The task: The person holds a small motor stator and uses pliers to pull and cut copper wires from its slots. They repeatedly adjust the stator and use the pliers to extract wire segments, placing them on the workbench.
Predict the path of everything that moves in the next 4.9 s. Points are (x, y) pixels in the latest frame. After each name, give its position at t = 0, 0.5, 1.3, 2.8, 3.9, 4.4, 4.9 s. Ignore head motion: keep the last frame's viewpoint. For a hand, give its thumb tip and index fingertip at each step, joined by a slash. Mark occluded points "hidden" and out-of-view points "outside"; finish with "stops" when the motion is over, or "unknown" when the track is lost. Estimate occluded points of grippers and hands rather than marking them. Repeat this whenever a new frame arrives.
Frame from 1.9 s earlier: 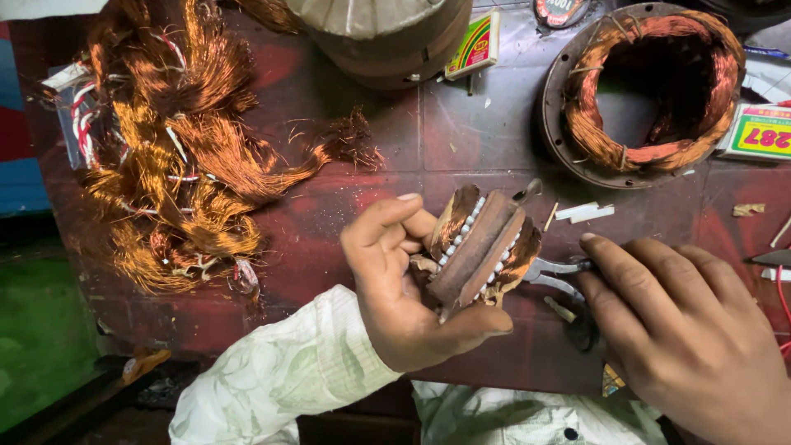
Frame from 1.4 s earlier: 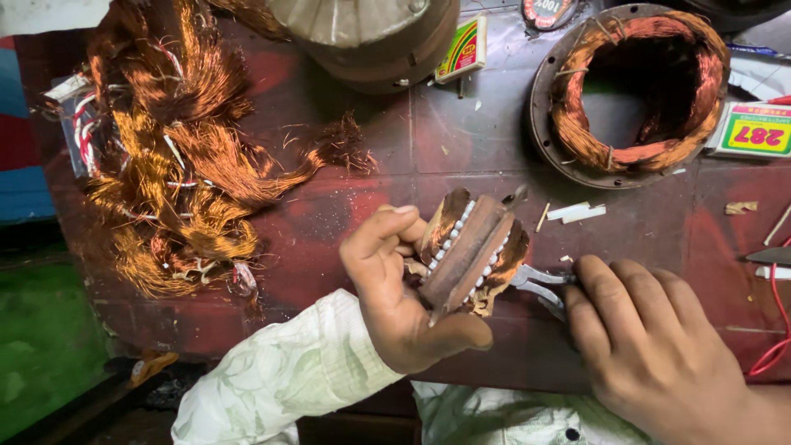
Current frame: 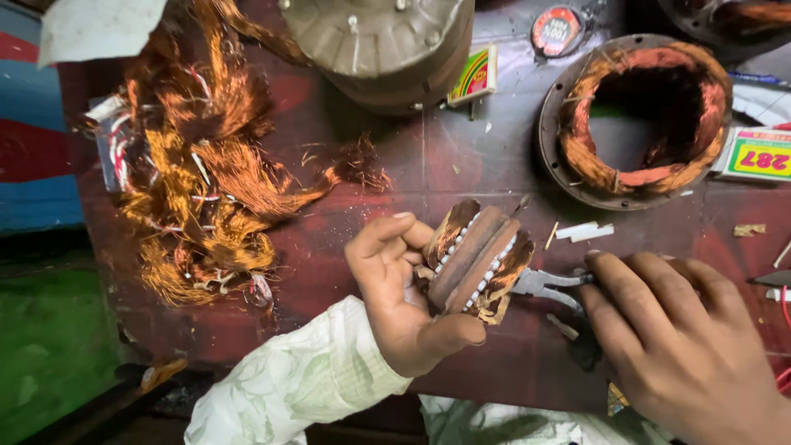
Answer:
small motor stator with copper windings: (477, 261) (484, 264) (473, 257) (459, 258) (481, 279) (489, 300) (472, 269)
cutting pliers with black and teal handles: (539, 284) (545, 287) (531, 272) (516, 269) (560, 278) (568, 295) (568, 346)
left hand: (475, 346)/(396, 221) (491, 359)/(399, 224) (460, 315)/(391, 206) (426, 273)/(389, 194) (470, 325)/(428, 245) (468, 341)/(442, 274) (454, 299)/(433, 238)
right hand: (608, 322)/(590, 275) (607, 323)/(601, 282) (597, 324)/(581, 285) (592, 314)/(571, 279) (636, 320)/(581, 279) (646, 323)/(584, 289) (660, 345)/(608, 331)

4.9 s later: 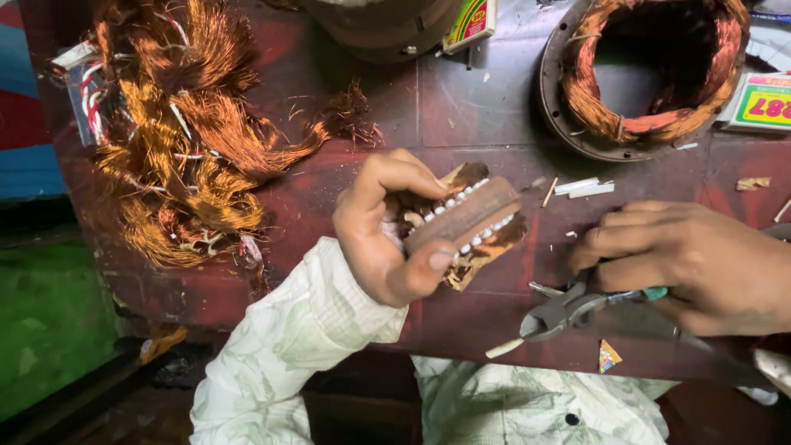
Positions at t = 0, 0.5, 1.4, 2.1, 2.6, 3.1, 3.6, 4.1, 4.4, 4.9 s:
small motor stator with copper windings: (465, 222) (458, 203) (484, 250) (565, 249) (559, 244) (531, 276) (522, 278) (524, 272) (522, 272) (466, 240)
cutting pliers with black and teal handles: (562, 310) (553, 290) (623, 167) outside (746, 250) (654, 195) (584, 198) (566, 170) (568, 160) (591, 180)
white insulation strip: (503, 349) (523, 294) stops
left hand: (446, 251)/(424, 194) (421, 188)/(424, 151) (384, 207)/(454, 162) (485, 223)/(510, 160) (506, 249)/(541, 167) (512, 277)/(540, 213) (517, 283)/(534, 215) (522, 272)/(531, 214) (521, 272)/(533, 209) (462, 237)/(476, 182)
right hand: (654, 305)/(603, 293) (635, 280)/(589, 254) (607, 258)/(561, 214) (653, 281)/(680, 194) (600, 313)/(631, 254) (605, 242)/(651, 221) (561, 253)/(594, 227) (556, 226)/(570, 206) (562, 232)/(571, 210) (659, 228)/(650, 191)

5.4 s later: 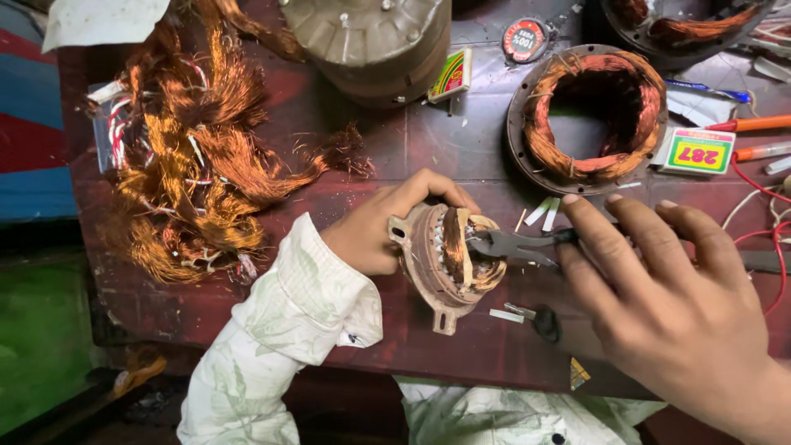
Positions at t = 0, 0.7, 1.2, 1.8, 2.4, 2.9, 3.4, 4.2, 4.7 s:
cutting pliers with black and teal handles: (510, 246) (519, 240) (515, 238) (502, 264) (513, 237) (510, 240) (514, 242) (508, 239) (510, 236)
left hand: (449, 262)/(459, 206) (452, 263)/(465, 203) (455, 263)/(464, 204) (459, 265)/(459, 209) (457, 258)/(462, 212) (453, 257)/(470, 217) stops
right hand: (591, 288)/(578, 237) (585, 270)/(589, 233) (595, 272)/(595, 238) (590, 272)/(565, 243) (600, 244)/(571, 213) (569, 254)/(566, 208) (577, 250)/(564, 206) (575, 230)/(562, 210) (587, 233)/(563, 211)

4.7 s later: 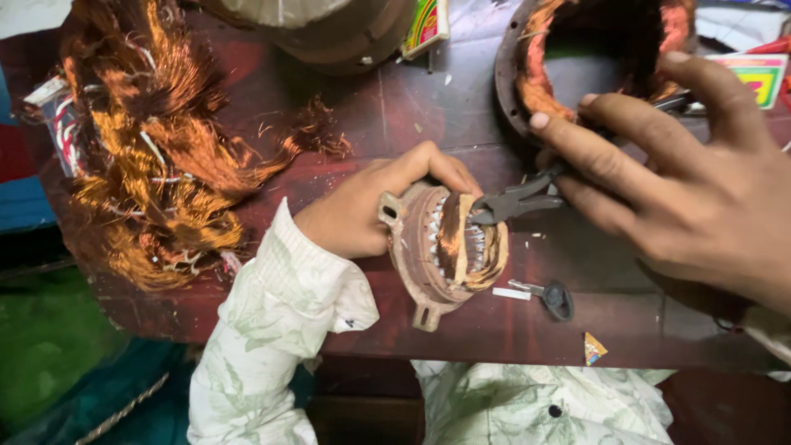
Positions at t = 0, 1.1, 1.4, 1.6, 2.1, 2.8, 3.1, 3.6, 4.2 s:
cutting pliers with black and teal handles: (512, 203) (510, 220) (509, 217) (504, 210) (507, 218) (502, 223) (505, 224) (501, 228) (526, 225)
left hand: (453, 239)/(461, 193) (452, 245)/(457, 194) (454, 250)/(467, 191) (458, 242)/(466, 191) (461, 245)/(469, 201) (453, 253)/(457, 206) (459, 256)/(460, 206) (458, 246)/(464, 203) (448, 260)/(469, 210)
right hand: (603, 193)/(574, 168) (598, 228)/(594, 190) (601, 213)/(580, 185) (594, 211)/(574, 186) (585, 208)/(570, 190) (579, 226)/(566, 201) (580, 221)/(566, 202) (577, 204)/(560, 199) (587, 202)/(589, 193)

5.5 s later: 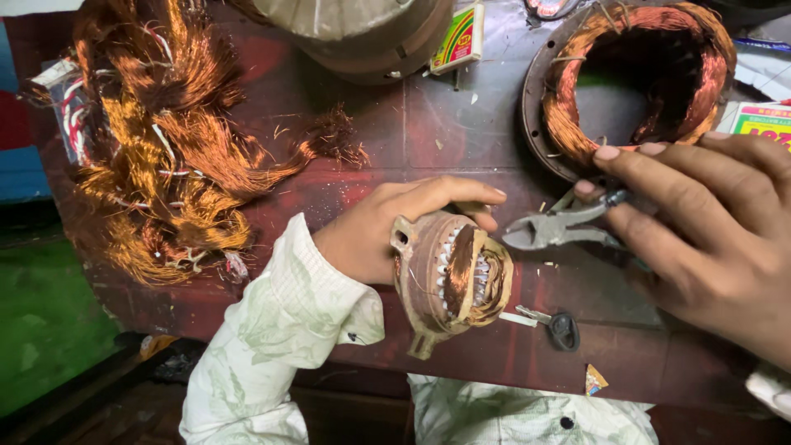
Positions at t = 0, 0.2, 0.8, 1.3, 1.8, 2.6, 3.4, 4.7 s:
small motor stator with copper windings: (452, 274) (452, 276) (458, 275) (455, 281) (454, 290) (457, 286) (457, 287) (448, 280)
cutting pliers with black and teal handles: (552, 230) (548, 267) (523, 254) (521, 256) (523, 261) (534, 261) (530, 257) (597, 214)
left hand: (465, 282)/(497, 197) (466, 278)/(497, 195) (468, 271)/(499, 189) (465, 270)/(495, 221) (457, 271)/(481, 235) (454, 284)/(481, 227) (456, 274)/(481, 229) (458, 286)/(479, 184)
right hand: (638, 239)/(629, 216) (646, 270)/(624, 243) (590, 257)/(584, 220) (589, 263)/(574, 240) (606, 259)/(585, 237) (605, 243)/(590, 232) (587, 233)/(571, 220) (687, 229)/(672, 165)

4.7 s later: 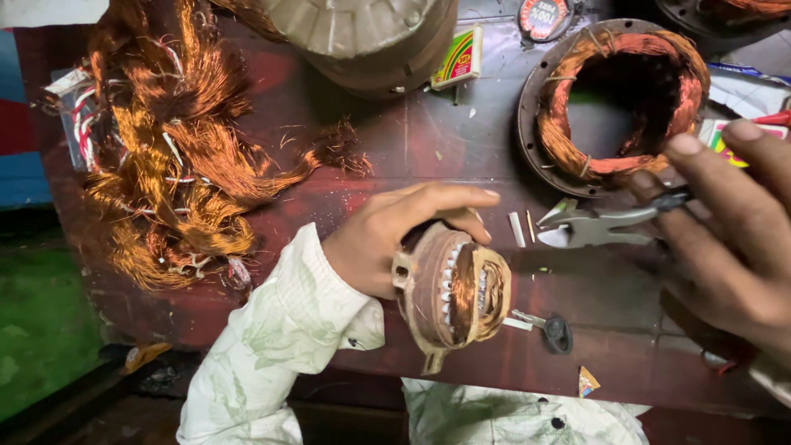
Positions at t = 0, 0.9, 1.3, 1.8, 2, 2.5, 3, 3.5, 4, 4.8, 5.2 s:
small motor stator with copper windings: (452, 288) (448, 293) (461, 296) (482, 313) (484, 308) (490, 307) (450, 286) (447, 283) (479, 308) (473, 296) (469, 299)
cutting pliers with black and teal handles: (588, 229) (537, 215) stops
key with black head: (551, 331) (551, 331) (551, 331) (551, 331) (551, 331) (551, 331) (527, 317) (534, 322) (524, 300) (505, 260) (504, 264)
white insulation strip: (518, 324) (518, 324) (518, 324) (518, 324) (518, 324) (518, 324) (518, 324) (510, 343) stops
left hand: (461, 294)/(484, 199) (462, 290)/(482, 205) (475, 291)/(497, 205) (507, 288)/(513, 203) (495, 284)/(513, 220) (498, 285)/(514, 242) (457, 274)/(469, 232) (449, 280)/(466, 229) (480, 304)/(498, 245) (471, 294)/(494, 238) (469, 299)/(493, 241)
right hand: (669, 244)/(657, 186) (573, 267)/(582, 226) (564, 273)/(575, 226) (525, 293)/(535, 264) (527, 282)/(539, 267) (530, 271)/(543, 263) (528, 340)/(548, 311) (545, 335)/(562, 318) (529, 278)/(528, 266) (520, 273)/(523, 259) (519, 277)/(520, 261)

